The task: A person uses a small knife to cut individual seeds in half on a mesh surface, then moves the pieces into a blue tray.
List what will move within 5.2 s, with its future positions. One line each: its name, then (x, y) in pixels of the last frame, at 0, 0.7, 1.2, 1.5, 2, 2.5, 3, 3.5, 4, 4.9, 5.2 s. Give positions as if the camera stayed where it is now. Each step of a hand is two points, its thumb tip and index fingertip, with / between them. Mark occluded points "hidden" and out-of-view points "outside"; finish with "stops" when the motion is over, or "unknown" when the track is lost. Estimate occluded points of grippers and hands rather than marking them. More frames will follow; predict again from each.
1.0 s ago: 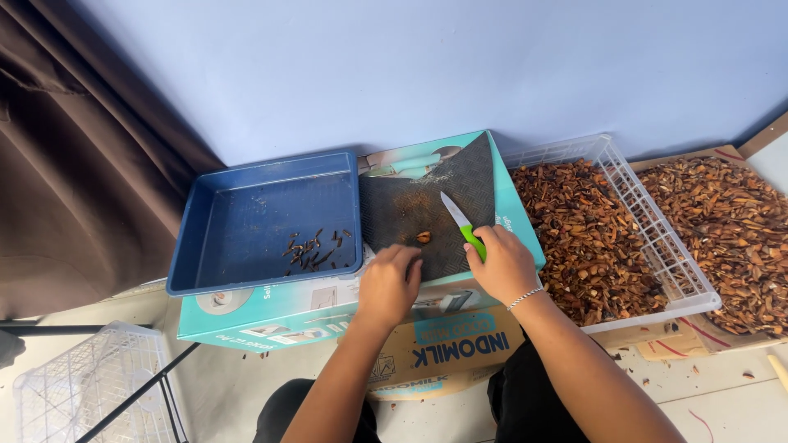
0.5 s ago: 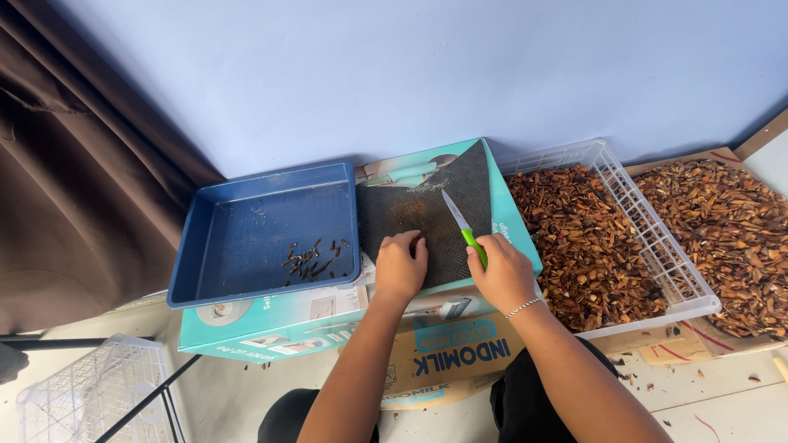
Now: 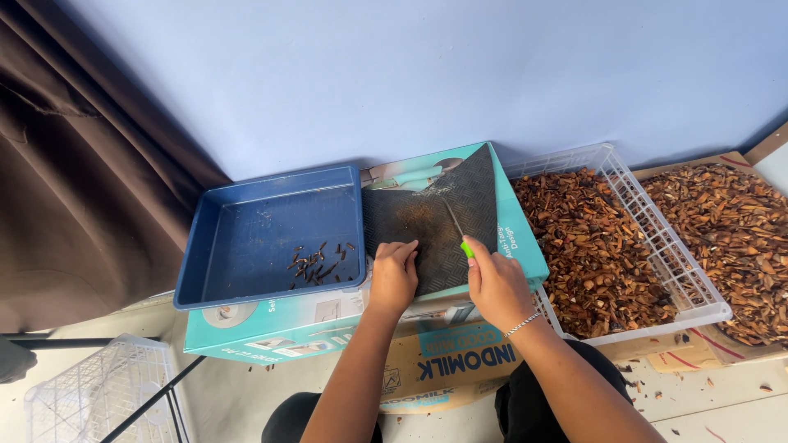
small knife with green handle: (462, 236) (440, 259) (443, 264) (446, 261) (442, 262) (442, 264) (440, 261) (439, 259) (438, 257) (435, 255) (431, 251)
left hand: (412, 253)/(416, 242) (417, 255)/(416, 248) (420, 254)/(419, 247) (421, 255)/(418, 250) (422, 255)/(418, 251) (422, 255)/(420, 253) stops
right hand: (472, 259)/(466, 240) (454, 281)/(445, 256) (457, 283)/(444, 262) (459, 282)/(447, 259) (458, 283)/(443, 259) (457, 285)/(440, 260) (455, 281)/(441, 257) (454, 278)/(441, 255) (450, 274)/(444, 264) (444, 266)/(439, 258) (442, 266)/(434, 250)

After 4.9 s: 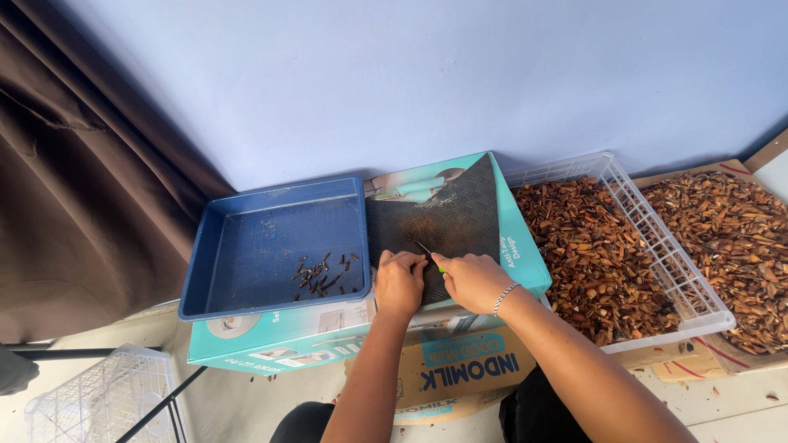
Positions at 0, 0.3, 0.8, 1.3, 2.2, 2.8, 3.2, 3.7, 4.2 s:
small knife with green handle: (437, 261) (433, 258) (432, 259) (444, 278) (451, 279) (446, 274) (443, 272) (453, 258) (455, 272)
small brown seed: (427, 257) (427, 258) (426, 258) (427, 259) (429, 257) (428, 256) (428, 257) (436, 239) (430, 245)
right hand: (446, 272)/(441, 264) (445, 272)/(436, 257) (445, 277)/(435, 258) (464, 304)/(450, 279) (468, 291)/(460, 279) (463, 295)/(455, 277) (467, 298)/(449, 272) (467, 279)/(458, 252) (473, 296)/(457, 267)

